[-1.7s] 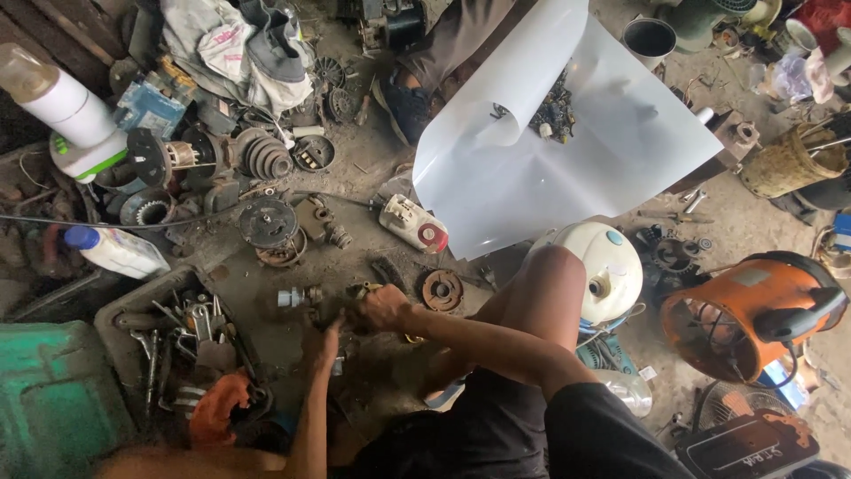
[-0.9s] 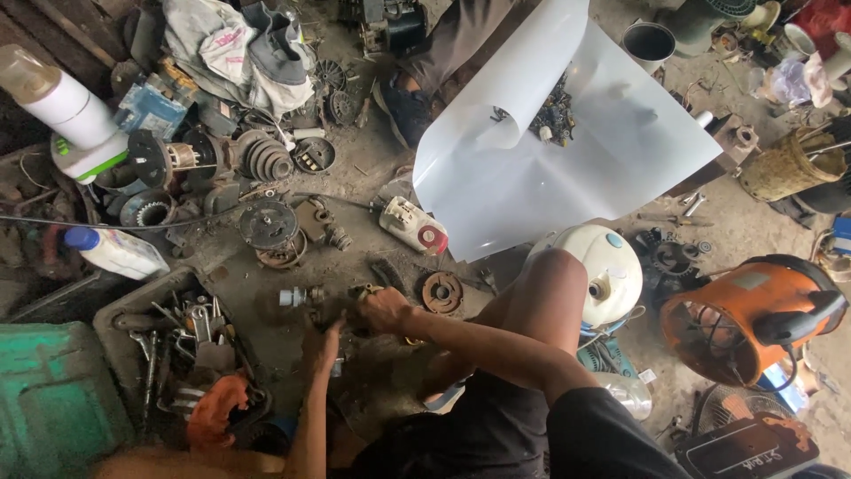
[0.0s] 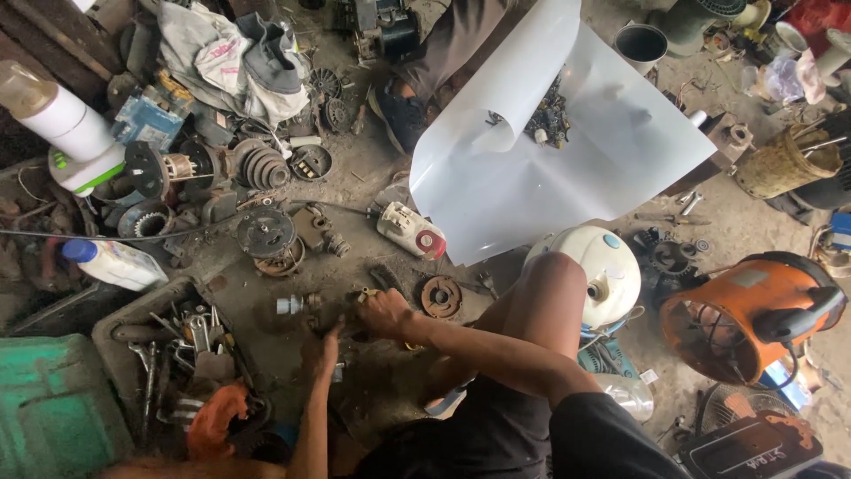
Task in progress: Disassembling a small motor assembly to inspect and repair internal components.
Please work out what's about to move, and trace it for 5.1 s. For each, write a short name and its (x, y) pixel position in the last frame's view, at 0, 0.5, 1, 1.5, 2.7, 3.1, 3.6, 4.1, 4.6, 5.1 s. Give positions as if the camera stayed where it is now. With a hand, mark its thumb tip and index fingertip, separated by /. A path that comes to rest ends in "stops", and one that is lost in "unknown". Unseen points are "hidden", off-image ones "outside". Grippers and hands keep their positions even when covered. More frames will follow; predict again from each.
left hand: (345, 314)/(314, 321) (340, 317)/(310, 319) (342, 314)/(313, 319) (342, 311)/(307, 319) (338, 312)/(305, 321) (339, 312)/(309, 321) (326, 315)/(302, 323) stops
right hand: (367, 320)/(373, 314) (367, 313)/(375, 320) (367, 318)/(373, 318) (367, 309)/(372, 313) (365, 321)/(375, 318) (363, 312)/(377, 320) (359, 315)/(369, 317) (303, 284)/(306, 278) (274, 269)/(279, 273) (261, 271)/(268, 270)

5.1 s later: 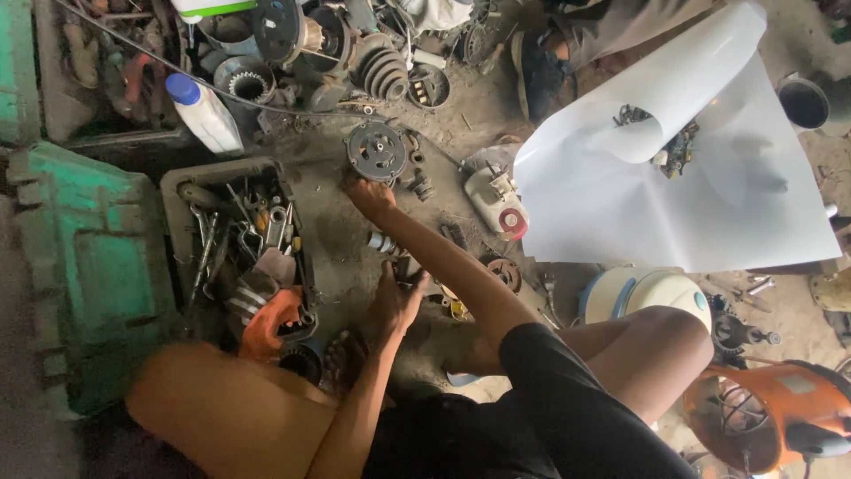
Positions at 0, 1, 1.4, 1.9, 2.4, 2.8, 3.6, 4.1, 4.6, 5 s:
left hand: (426, 273)/(402, 272) (427, 273)/(402, 272) (429, 277)/(403, 274) (432, 276)/(403, 266) (427, 276)/(389, 264) (443, 288)/(403, 275) (437, 281)/(390, 275) (436, 278)/(388, 276) (446, 289)/(394, 273) (478, 301)/(452, 269)
right hand: (348, 189)/(354, 190) (354, 179)/(357, 195) (359, 173)/(353, 185) (365, 207)/(357, 200) (479, 235)/(475, 217) (488, 304)/(489, 299) (483, 310)/(484, 322) (486, 321)/(469, 304) (471, 315)/(470, 309) (486, 315)/(480, 311)

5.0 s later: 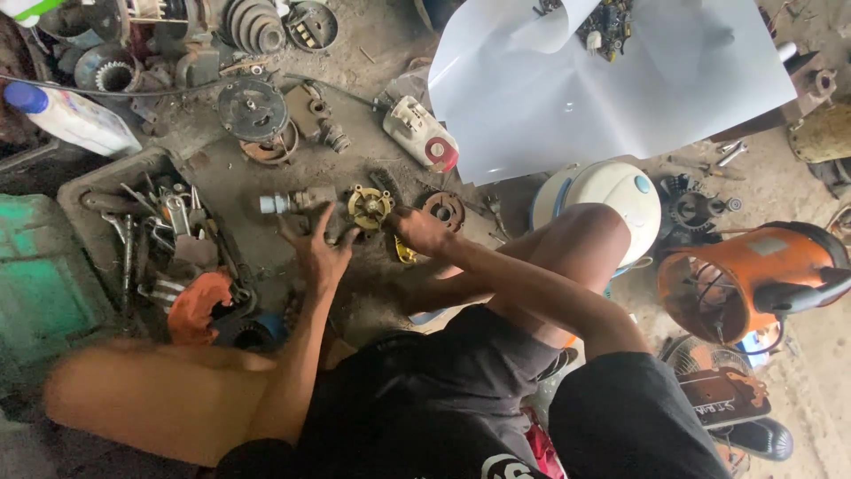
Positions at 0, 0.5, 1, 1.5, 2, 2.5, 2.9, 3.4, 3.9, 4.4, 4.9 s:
left hand: (360, 222)/(329, 196) (331, 224)/(337, 212) (334, 222)/(335, 208) (338, 225)/(337, 214) (340, 228)/(339, 219) (331, 228)/(334, 216) (336, 229)/(338, 221) (342, 229)/(341, 220) (339, 228)/(340, 221) (347, 228)/(351, 221) (351, 226)/(350, 215)
right hand: (403, 238)/(398, 235) (404, 197)/(405, 202) (392, 198)/(390, 196) (389, 200)/(402, 219) (399, 215)/(405, 227) (401, 220)/(399, 221) (395, 215)/(404, 230) (400, 208)/(408, 216) (405, 204)/(402, 206) (405, 213)/(407, 213) (404, 216)/(412, 218)

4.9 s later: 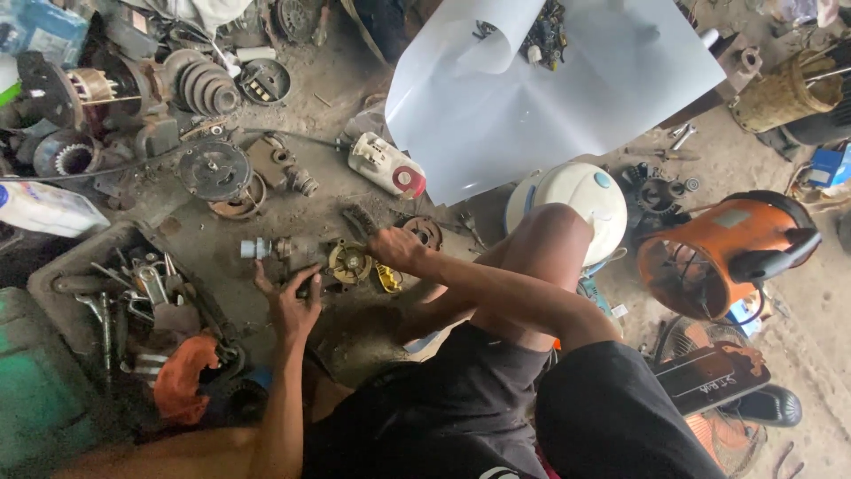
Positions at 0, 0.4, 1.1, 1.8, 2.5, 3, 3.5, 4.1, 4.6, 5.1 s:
left hand: (316, 272)/(314, 261) (310, 270)/(314, 256) (300, 278)/(303, 270) (304, 273)/(304, 264) (311, 272)/(309, 265) (301, 274)/(304, 268) (300, 270)/(303, 266) (301, 273)/(306, 266) (310, 268)/(312, 262) (290, 272)/(298, 261)
right hand: (373, 249)/(382, 250) (374, 244)/(377, 235) (371, 247)/(380, 243) (374, 249)/(381, 251) (375, 247)/(374, 243) (377, 240)/(385, 235) (370, 245)/(368, 238) (375, 242)/(387, 239) (380, 241)/(391, 246) (369, 241)/(375, 233)

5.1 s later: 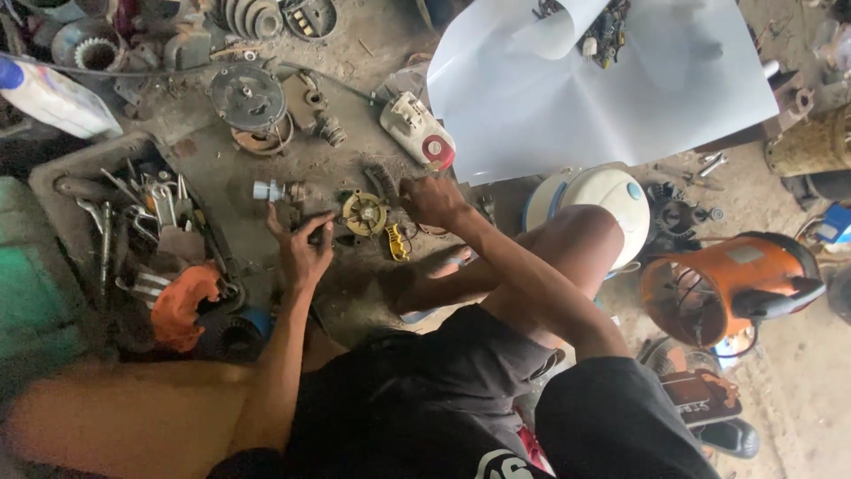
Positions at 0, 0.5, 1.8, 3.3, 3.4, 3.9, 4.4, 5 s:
left hand: (323, 219)/(332, 209) (326, 224)/(330, 216) (322, 220)/(323, 221) (309, 209)/(314, 204) (311, 215)/(318, 208) (325, 220)/(327, 212) (316, 222)/(320, 214) (325, 218)/(328, 211)
right hand: (400, 202)/(407, 195) (397, 210)/(407, 210) (268, 146)/(270, 148) (248, 122)/(262, 128) (253, 125)/(263, 136) (278, 139)/(291, 144) (316, 159)/(320, 152) (377, 190)/(373, 184)

